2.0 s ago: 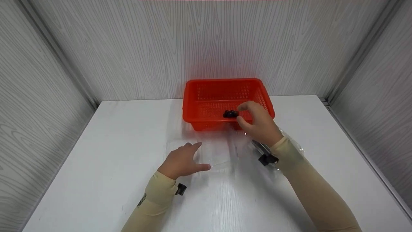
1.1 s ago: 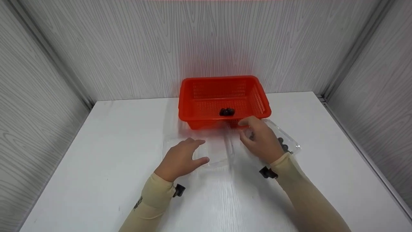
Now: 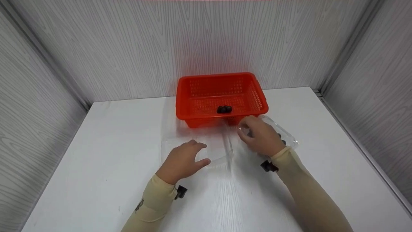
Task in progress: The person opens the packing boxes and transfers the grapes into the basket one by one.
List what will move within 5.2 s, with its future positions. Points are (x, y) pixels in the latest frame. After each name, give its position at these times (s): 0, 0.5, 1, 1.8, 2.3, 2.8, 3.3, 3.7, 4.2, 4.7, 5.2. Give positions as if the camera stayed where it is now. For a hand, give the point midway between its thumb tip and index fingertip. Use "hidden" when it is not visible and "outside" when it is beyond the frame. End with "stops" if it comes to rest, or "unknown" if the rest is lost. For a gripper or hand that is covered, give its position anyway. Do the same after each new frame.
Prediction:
clear plastic clamshell box: (196, 151) (196, 151) (196, 151) (197, 152) (189, 151) (174, 153) (169, 153) stops
clear plastic clamshell box: (269, 138) (269, 138) (269, 138) (269, 138) (269, 138) (269, 138) (269, 138) (269, 138) (268, 138) (265, 140) (247, 144)
bunch of dark grapes: (270, 138) hidden hidden hidden hidden hidden hidden hidden (263, 140) (262, 140) (245, 144)
left hand: (205, 152) (216, 152) (223, 158) (218, 161) (207, 163) (192, 162) (194, 157) (196, 145) (200, 143) (200, 145) (202, 148)
right hand: (236, 128) (238, 127) (239, 129) (239, 131) (239, 133) (238, 133) (238, 128) (239, 128) (253, 128) (253, 132) (241, 135)

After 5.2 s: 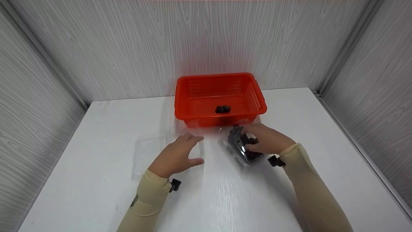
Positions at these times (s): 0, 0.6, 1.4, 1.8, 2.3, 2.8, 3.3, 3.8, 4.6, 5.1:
clear plastic clamshell box: (167, 153) (167, 153) (167, 153) (163, 151) (156, 150) stops
clear plastic clamshell box: (245, 144) (245, 145) (231, 150) (229, 150) (228, 150) (227, 150) (220, 148) stops
bunch of dark grapes: (243, 144) (243, 143) (229, 149) (227, 150) (227, 150) (228, 149) (221, 146) stops
left hand: (200, 147) (202, 148) (208, 153) (207, 155) (217, 153) (232, 159) (221, 155) (217, 154) stops
right hand: (240, 135) (248, 132) (236, 137) (235, 139) (235, 139) (235, 138) (231, 142) (233, 149) (235, 154) (236, 157)

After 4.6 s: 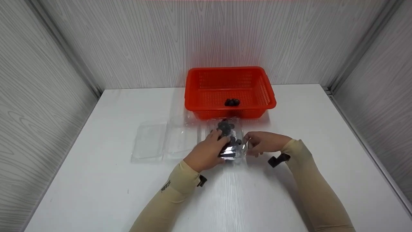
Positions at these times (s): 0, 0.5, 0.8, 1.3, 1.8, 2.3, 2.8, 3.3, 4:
left hand: (224, 147) (225, 147) (224, 146) (224, 146) (225, 147) (225, 147) (230, 142) (240, 143) (240, 142)

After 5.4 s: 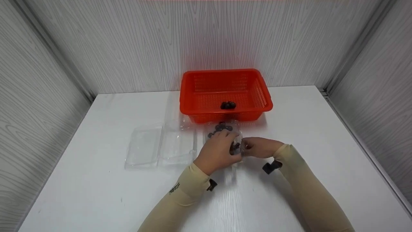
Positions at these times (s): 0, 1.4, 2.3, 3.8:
bunch of dark grapes: (225, 137) (227, 138) (230, 139) (232, 144)
left hand: (237, 142) (237, 142) (241, 141) (196, 134)
right hand: (236, 149) (236, 145) (239, 149) (250, 150)

